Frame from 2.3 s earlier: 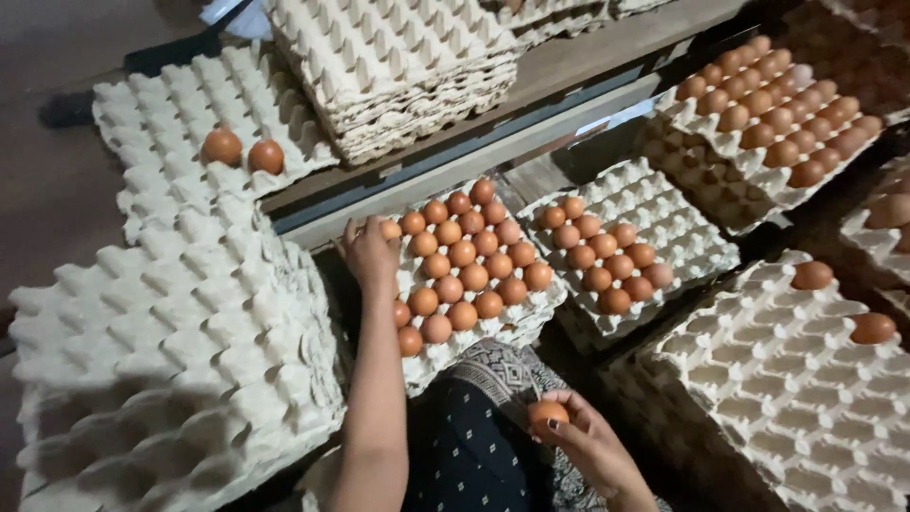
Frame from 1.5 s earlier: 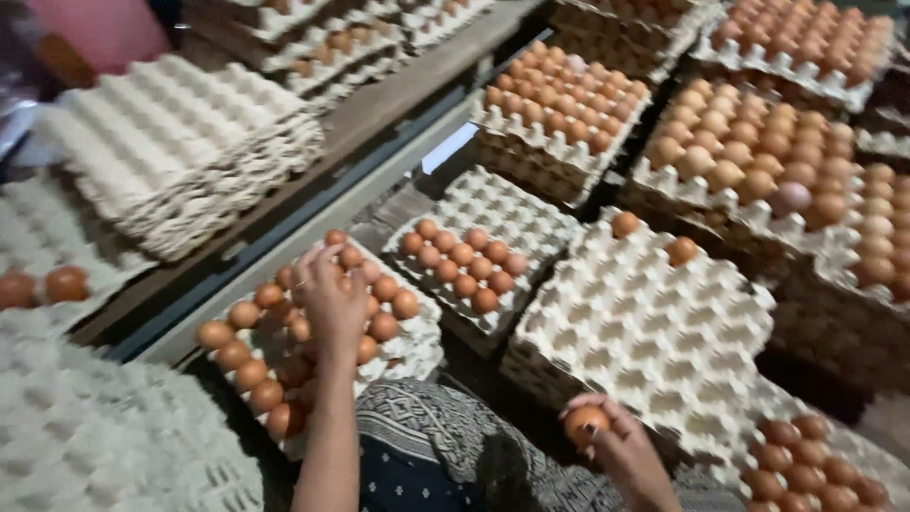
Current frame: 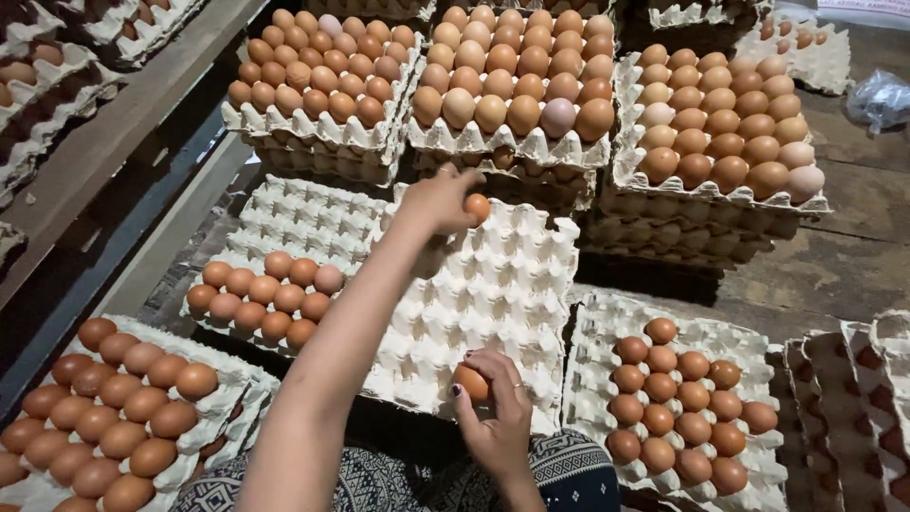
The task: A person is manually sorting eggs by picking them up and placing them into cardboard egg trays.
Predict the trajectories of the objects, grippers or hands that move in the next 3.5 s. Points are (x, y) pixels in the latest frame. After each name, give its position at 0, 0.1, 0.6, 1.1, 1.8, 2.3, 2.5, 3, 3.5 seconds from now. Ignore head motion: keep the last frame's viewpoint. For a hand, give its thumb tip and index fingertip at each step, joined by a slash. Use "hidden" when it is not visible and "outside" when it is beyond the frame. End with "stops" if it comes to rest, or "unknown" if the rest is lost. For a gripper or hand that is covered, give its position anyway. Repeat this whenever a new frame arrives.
brown egg: (472, 381) (472, 383) (473, 377) (467, 379) (512, 354) (491, 363) (490, 364) (477, 369) (485, 364)
brown egg: hidden hidden hidden (260, 455) outside hidden hidden hidden outside
brown egg: (476, 208) (479, 208) (441, 226) (274, 390) outside outside outside outside outside
left hand: (469, 221)/(479, 180) (463, 223)/(470, 203) (442, 253)/(446, 210) (265, 386)/(296, 336) outside (20, 488)/(19, 478) outside/(0, 474) (45, 502)/(36, 490) (6, 467)/outside
right hand: (458, 391)/(467, 362) (459, 390)/(468, 361) (459, 385)/(466, 358) (457, 384)/(464, 360) (510, 359)/(517, 334) (484, 366)/(494, 343) (486, 369)/(492, 347) (471, 376)/(479, 352) (480, 371)/(486, 348)

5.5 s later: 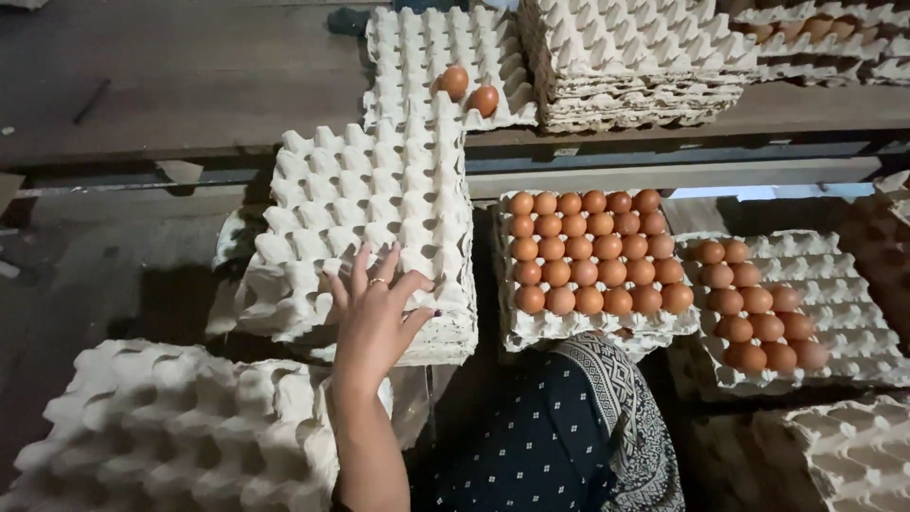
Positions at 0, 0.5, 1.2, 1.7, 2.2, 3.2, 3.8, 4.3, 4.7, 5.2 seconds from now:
brown egg: hidden hidden hidden hidden hidden hidden hidden hidden (582, 401) (601, 392)
grey cardboard egg tray: (363, 228) (360, 213) (352, 218) (356, 216) (361, 215) (178, 149) (187, 277) (780, 267) (688, 277) (619, 266)
left hand: (429, 312)/(429, 287) (424, 279)/(418, 257) (419, 281)/(415, 259) (420, 277)/(420, 259) (423, 277)/(416, 256) (415, 267)/(405, 286) (483, 258)/(466, 285) (774, 427)/(775, 442) (741, 405)/(743, 403) (646, 333)/(643, 288)

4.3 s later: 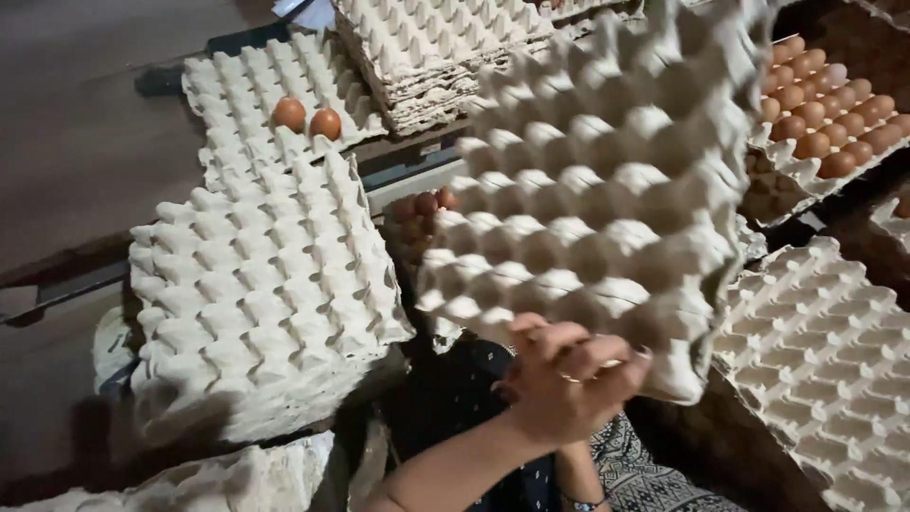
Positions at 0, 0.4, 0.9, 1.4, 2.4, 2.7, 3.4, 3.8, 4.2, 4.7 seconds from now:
brown egg: hidden (513, 368) (523, 355) (517, 342) (573, 263) (557, 263) stops
grey cardboard egg tray: (597, 206) (545, 233) (490, 241) (474, 241) (465, 239) (472, 246) stops
beige cardboard egg tray: (818, 370) (818, 370) (818, 370) (818, 370) (818, 370) (818, 370) (832, 377) (885, 375) (709, 178) (489, 5)
left hand: (640, 344)/(643, 358) (622, 328)/(622, 326) (535, 292)/(519, 252) (477, 270)/(457, 253) (477, 268)/(457, 247) (479, 269)/(460, 248) (477, 270)/(456, 255) (476, 273)/(456, 260) (461, 290)/(446, 286) (488, 301)/(467, 279)
right hand: (566, 348)/(572, 338) (559, 348)/(570, 342) (520, 325)/(519, 324) (520, 309)/(512, 323) (555, 272)/(582, 250) (557, 273)/(556, 251) (760, 432)/(737, 433) (802, 418)/(782, 413) (671, 318)/(650, 303) (541, 82)/(530, 89)

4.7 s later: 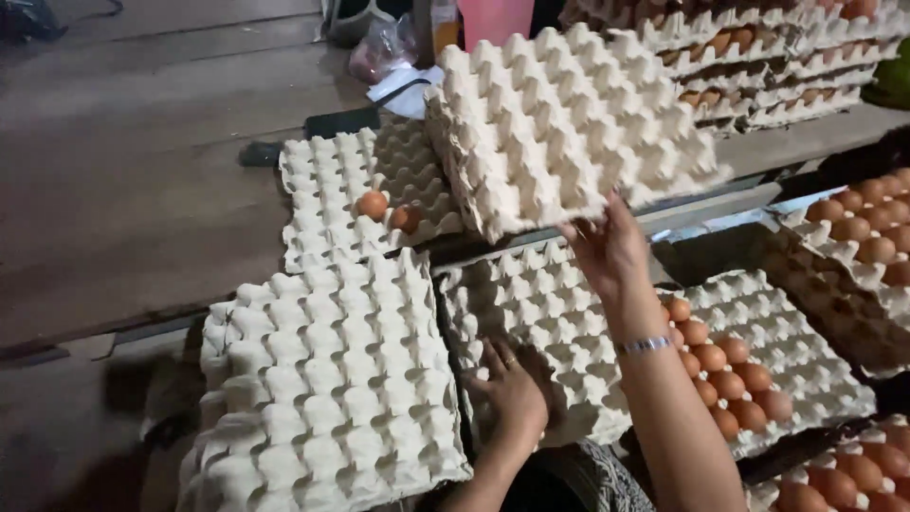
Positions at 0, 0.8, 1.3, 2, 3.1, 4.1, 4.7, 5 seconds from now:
beige cardboard egg tray: (569, 128) (520, 120) (517, 119) (489, 137) stops
brown egg: outside outside outside outside outside (705, 306) (704, 312) (703, 315)
left hand: (530, 395)/(510, 366) (541, 373)/(513, 351) (512, 389)/(491, 341) (512, 366)/(495, 349) outside (702, 315)/(696, 292) (694, 306)/(684, 320) (689, 310)/(677, 321)
right hand: (611, 192)/(599, 198) (557, 160)/(576, 174) (524, 179)/(520, 156) outside outside outside outside outside

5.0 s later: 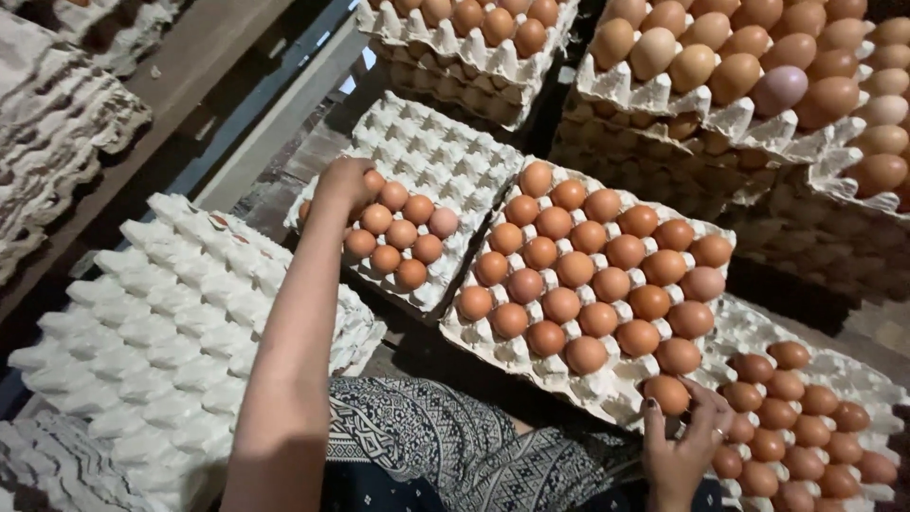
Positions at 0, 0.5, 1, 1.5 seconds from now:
pinkish-brown egg: (525, 284) (526, 285) (502, 281) (343, 152)
left hand: (367, 170)/(370, 186) (525, 293)/(518, 261) (481, 294)/(507, 257) (346, 166)/(351, 157)

